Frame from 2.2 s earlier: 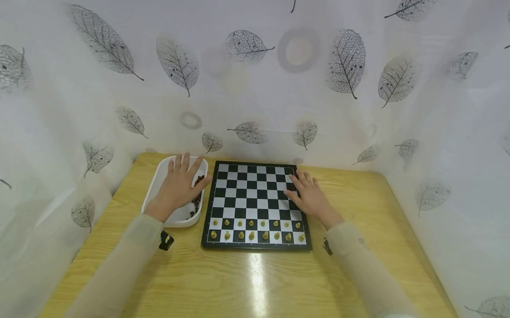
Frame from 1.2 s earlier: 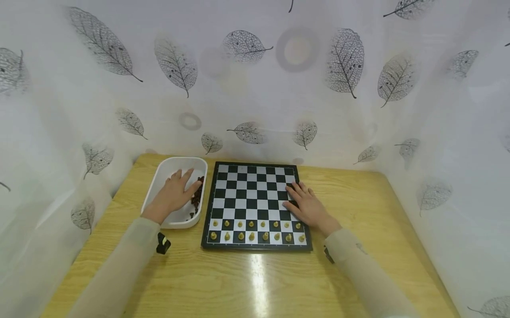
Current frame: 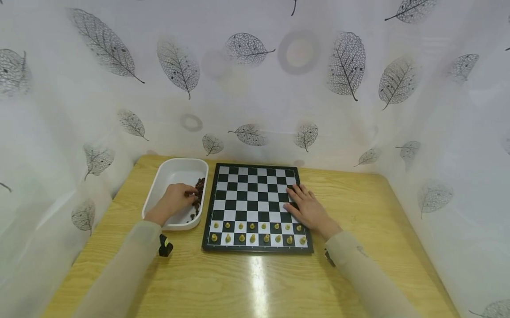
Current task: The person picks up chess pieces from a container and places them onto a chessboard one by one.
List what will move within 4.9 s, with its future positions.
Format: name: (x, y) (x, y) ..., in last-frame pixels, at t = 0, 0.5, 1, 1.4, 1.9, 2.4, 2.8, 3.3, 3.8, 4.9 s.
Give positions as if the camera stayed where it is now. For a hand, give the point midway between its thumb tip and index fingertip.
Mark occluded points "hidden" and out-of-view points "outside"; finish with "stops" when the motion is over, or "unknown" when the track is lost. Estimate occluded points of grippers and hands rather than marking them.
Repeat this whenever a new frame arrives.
tall dark brown chess piece: (189, 193) (188, 194) (184, 189) (183, 181) (192, 172) (209, 166) (225, 164) (235, 165) (241, 167) (250, 166)
left hand: (196, 195) (196, 195) (192, 190) (190, 181) (200, 172) (216, 166) (230, 165) (241, 167) (247, 168) (254, 167)

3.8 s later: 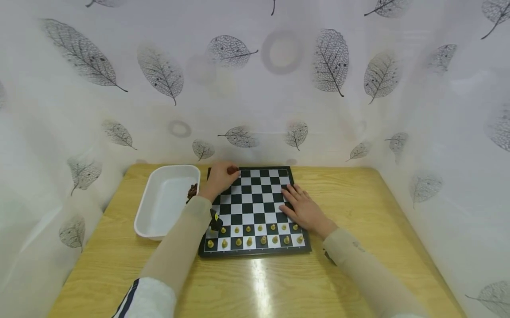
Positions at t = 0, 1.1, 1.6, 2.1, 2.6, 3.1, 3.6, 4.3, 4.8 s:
tall dark brown chess piece: (233, 170) (241, 168) (242, 168) (243, 169) (244, 169) stops
left hand: (238, 171) (246, 169) (247, 170) (247, 170) (246, 169) (232, 160) (211, 164) (192, 176) (189, 186)

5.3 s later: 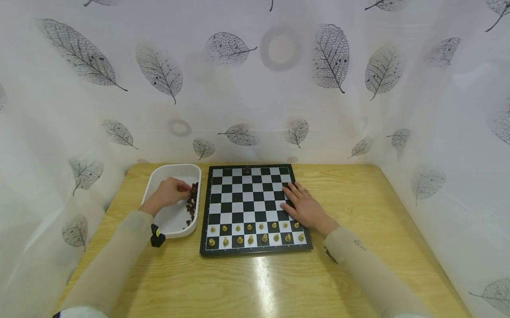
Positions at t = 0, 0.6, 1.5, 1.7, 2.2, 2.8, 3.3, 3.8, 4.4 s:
dark brown chess pawn: hidden (189, 191) (185, 184) (185, 179) (188, 174) (206, 169) (225, 168) (250, 169) (267, 171)
left hand: (189, 192) (189, 194) (189, 186) (189, 181) (193, 174) (212, 172) (230, 173) (256, 173) (272, 173)

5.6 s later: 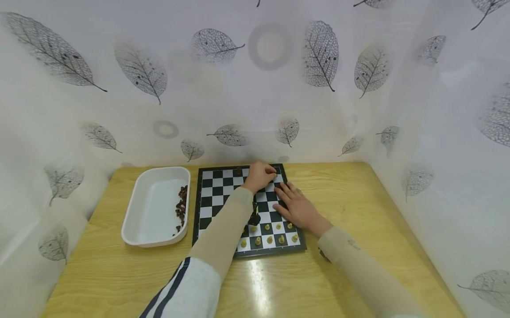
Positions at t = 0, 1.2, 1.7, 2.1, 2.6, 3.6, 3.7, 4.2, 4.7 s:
left hand: (276, 173) (278, 174) (277, 173) (269, 160) (238, 158) (184, 177) (183, 179) (180, 187) (179, 193)

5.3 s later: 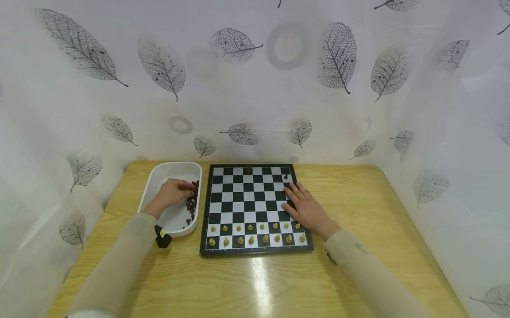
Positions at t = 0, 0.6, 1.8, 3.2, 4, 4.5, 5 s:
dark brown chess rook: hidden (193, 187) (193, 184) (205, 159) (217, 161) (216, 166) (217, 167)
left hand: (193, 190) (194, 191) (193, 187) (208, 160) (219, 161) (216, 164) (217, 165)

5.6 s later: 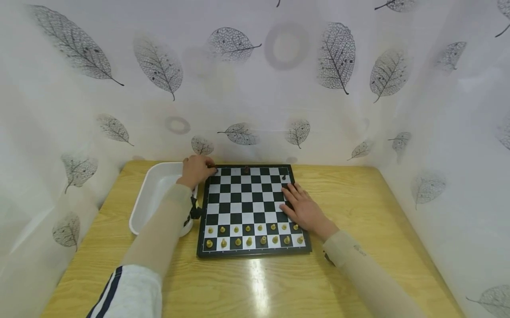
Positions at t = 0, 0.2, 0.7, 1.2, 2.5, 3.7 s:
left hand: (214, 166) (211, 160) (195, 158) (187, 173) (189, 177) (183, 179)

